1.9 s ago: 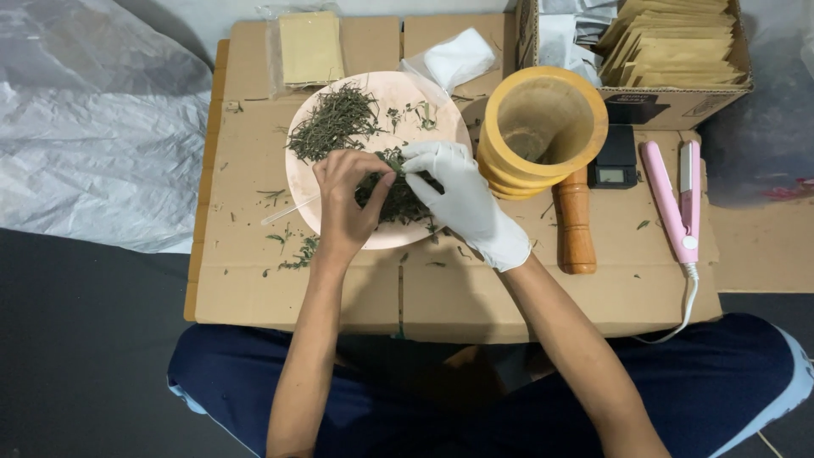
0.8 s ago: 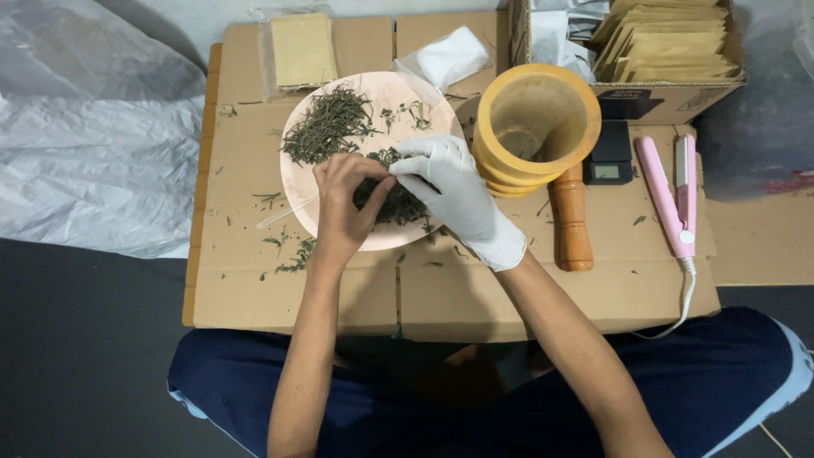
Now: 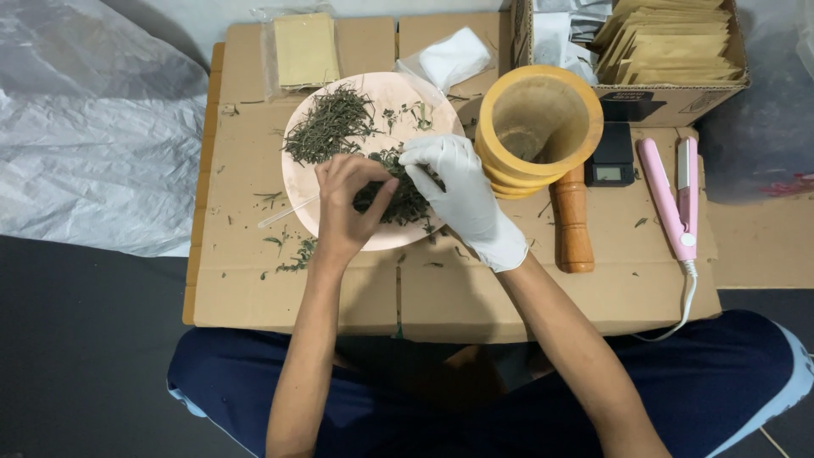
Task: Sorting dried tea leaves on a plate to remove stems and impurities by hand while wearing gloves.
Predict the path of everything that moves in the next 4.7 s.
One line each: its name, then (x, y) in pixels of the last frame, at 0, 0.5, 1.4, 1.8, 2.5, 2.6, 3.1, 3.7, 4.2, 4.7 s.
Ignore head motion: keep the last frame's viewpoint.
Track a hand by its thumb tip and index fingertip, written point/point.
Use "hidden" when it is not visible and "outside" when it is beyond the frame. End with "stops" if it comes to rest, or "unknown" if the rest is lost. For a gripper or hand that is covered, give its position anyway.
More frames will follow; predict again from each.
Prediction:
left hand: (399, 179)/(394, 181) (337, 139)/(332, 147) (400, 167)/(402, 161) (396, 165)/(394, 165) (385, 156)/(383, 161) (384, 157)/(383, 162) (395, 160)/(392, 166) (371, 151)/(371, 158) (370, 152)/(374, 161) (377, 147)/(384, 154)
right hand: (401, 164)/(403, 161) (423, 167)/(415, 152) (396, 192)/(396, 177) (407, 173)/(405, 162) (414, 172)/(415, 170) (414, 172)/(416, 171) (389, 185)/(403, 169) (400, 168)/(407, 165) (405, 182)/(406, 173) (396, 193)/(400, 194)

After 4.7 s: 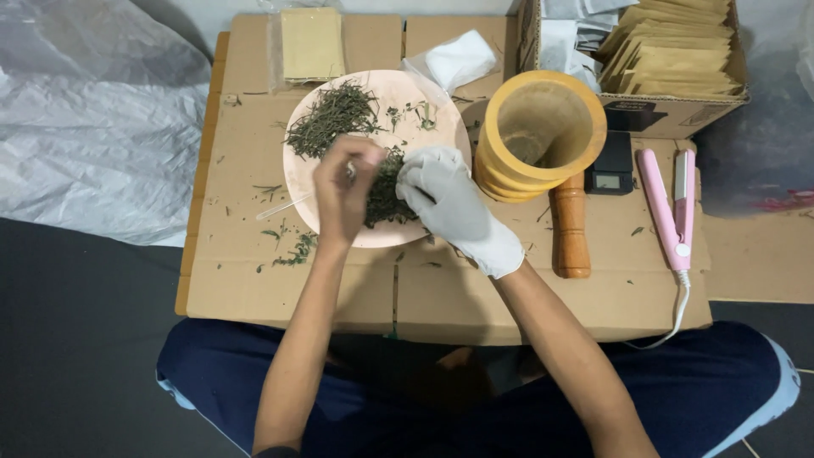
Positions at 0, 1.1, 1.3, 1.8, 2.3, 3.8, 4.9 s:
left hand: (382, 146)/(388, 153) (353, 139)/(359, 145) (331, 130)/(337, 126) (404, 173)/(406, 161) (391, 154)/(395, 157) (363, 145)/(364, 144) (386, 159)/(385, 160)
right hand: (398, 193)/(403, 193) (405, 177)/(414, 182) (403, 174)/(416, 175) (403, 168)/(417, 170) (404, 170)/(414, 171) (402, 187)/(407, 181) (406, 182)/(409, 172)

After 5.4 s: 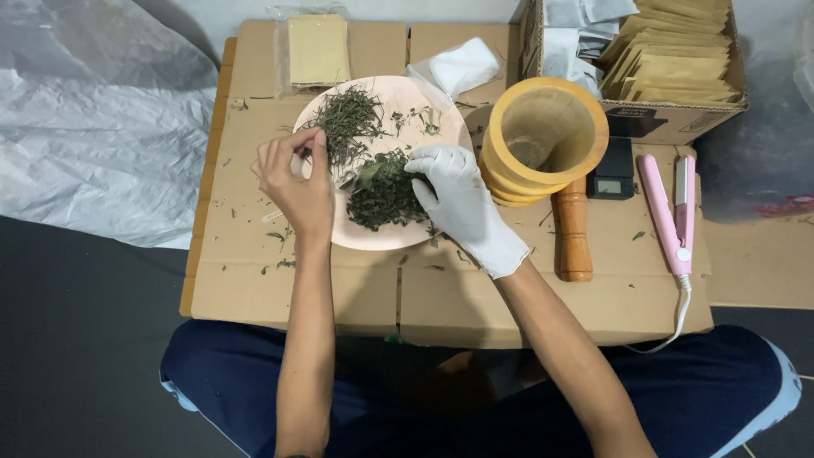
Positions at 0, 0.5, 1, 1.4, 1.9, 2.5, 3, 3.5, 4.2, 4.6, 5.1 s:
left hand: (323, 133)/(321, 129) (365, 157)/(368, 158) (402, 190)/(393, 192) (401, 193)/(395, 191) (393, 170)/(387, 174) (356, 153)/(349, 155) (321, 148)/(316, 136) (408, 202)/(398, 178) (401, 169)/(388, 167) (394, 165)/(386, 169) (400, 170)/(398, 160)
right hand: (414, 182)/(409, 168) (432, 182)/(409, 161) (434, 188)/(405, 159) (429, 183)/(404, 161) (411, 180)/(413, 177) (414, 177)/(408, 166) (417, 180)/(408, 162) (421, 187)/(405, 156) (427, 163)/(410, 135) (415, 165)/(414, 164) (415, 167)/(409, 167)

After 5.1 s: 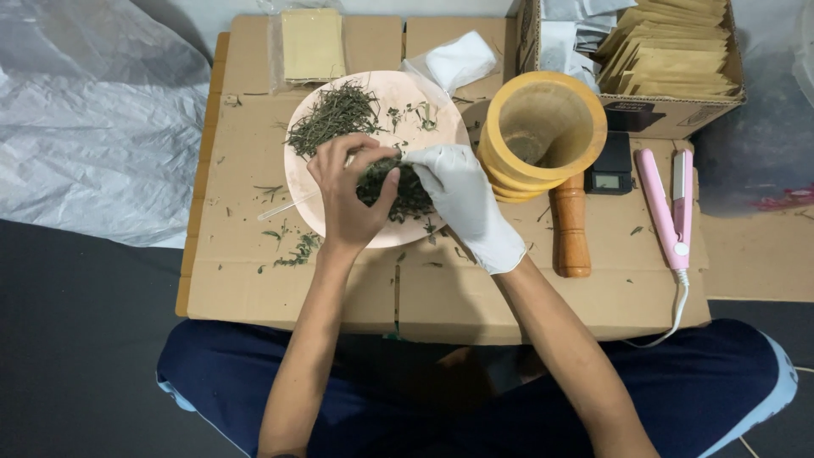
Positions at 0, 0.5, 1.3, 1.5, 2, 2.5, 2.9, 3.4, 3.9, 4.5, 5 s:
left hand: (399, 165)/(398, 155) (367, 148)/(365, 150) (363, 147)/(357, 141) (398, 174)/(388, 156) (400, 184)/(397, 176) (391, 164)/(392, 161) (400, 171)/(397, 168) (404, 172)/(401, 156) (333, 139)/(333, 141) (383, 150)/(382, 147) (410, 176)/(403, 163)
right hand: (415, 162)/(409, 162) (420, 169)/(411, 163) (403, 193)/(399, 154) (402, 200)/(397, 162) (412, 170)/(408, 161) (417, 166)/(410, 154) (411, 162)/(403, 154) (417, 156)/(417, 158) (409, 157)/(411, 144) (415, 180)/(421, 161) (408, 171)/(408, 160)

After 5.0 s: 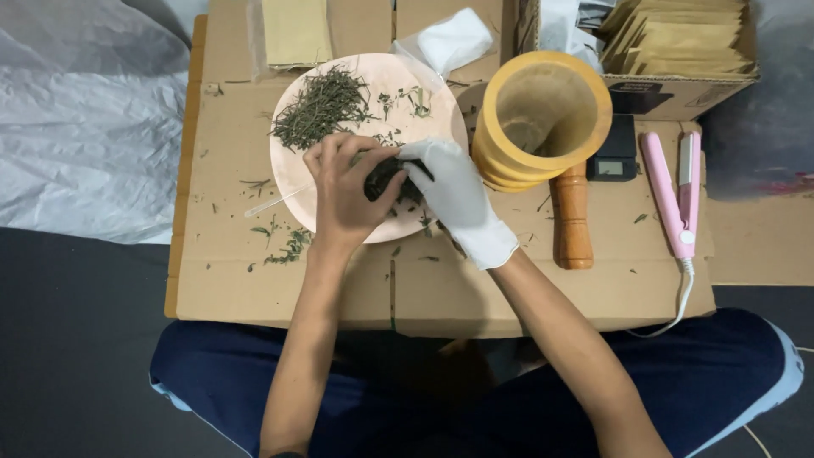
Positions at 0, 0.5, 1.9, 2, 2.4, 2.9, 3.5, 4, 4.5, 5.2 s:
pile of dried tea leaves: (392, 181) (396, 179) (388, 182) (390, 181) (389, 180) (374, 181) (376, 184) (388, 183) stops
left hand: (404, 169)/(397, 156) (393, 157)/(391, 156) (388, 157)/(387, 152) (395, 163)/(393, 154) (394, 162)/(389, 158) (286, 135)/(287, 129) (349, 149)/(355, 147) (395, 176)/(385, 162) (394, 168)/(383, 170) (388, 168)/(381, 167)
right hand: (402, 163)/(402, 152) (412, 156)/(408, 144) (411, 167)/(401, 154) (410, 159)/(404, 150) (411, 150)/(403, 140) (415, 158)/(399, 134) (394, 199)/(379, 166) (410, 159)/(400, 146) (404, 166)/(395, 151) (401, 169)/(389, 150)

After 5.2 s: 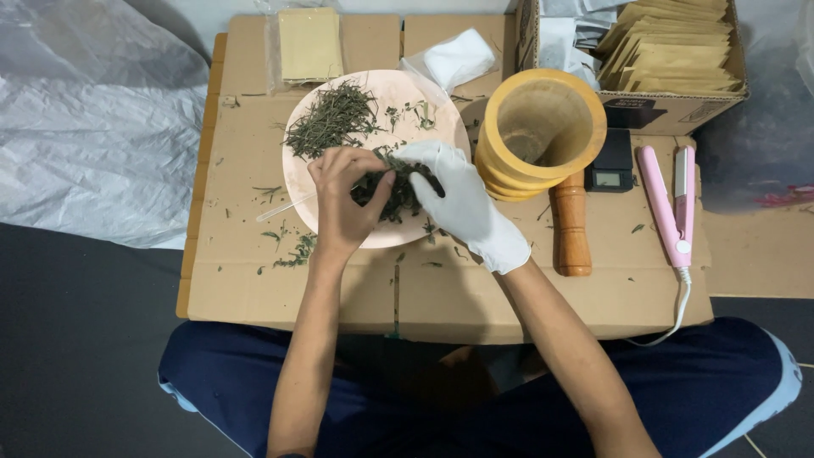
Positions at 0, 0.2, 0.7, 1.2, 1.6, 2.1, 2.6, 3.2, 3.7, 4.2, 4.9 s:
left hand: (394, 174)/(388, 172) (396, 176)/(391, 173) (389, 174)/(389, 171) (389, 171)/(390, 169) (398, 175)/(397, 171) (399, 172)/(396, 172) (385, 163)/(387, 168) (391, 169)/(391, 173) (386, 164)/(384, 170) (397, 170)/(391, 176) (384, 162)/(384, 175)
right hand: (407, 175)/(396, 156) (403, 181)/(401, 164) (410, 175)/(405, 163) (405, 179)/(404, 168) (406, 182)/(406, 167) (405, 181)/(407, 170) (414, 167)/(413, 162) (406, 176)/(405, 176) (407, 178)/(401, 160) (406, 174)/(405, 167) (412, 171)/(413, 163)

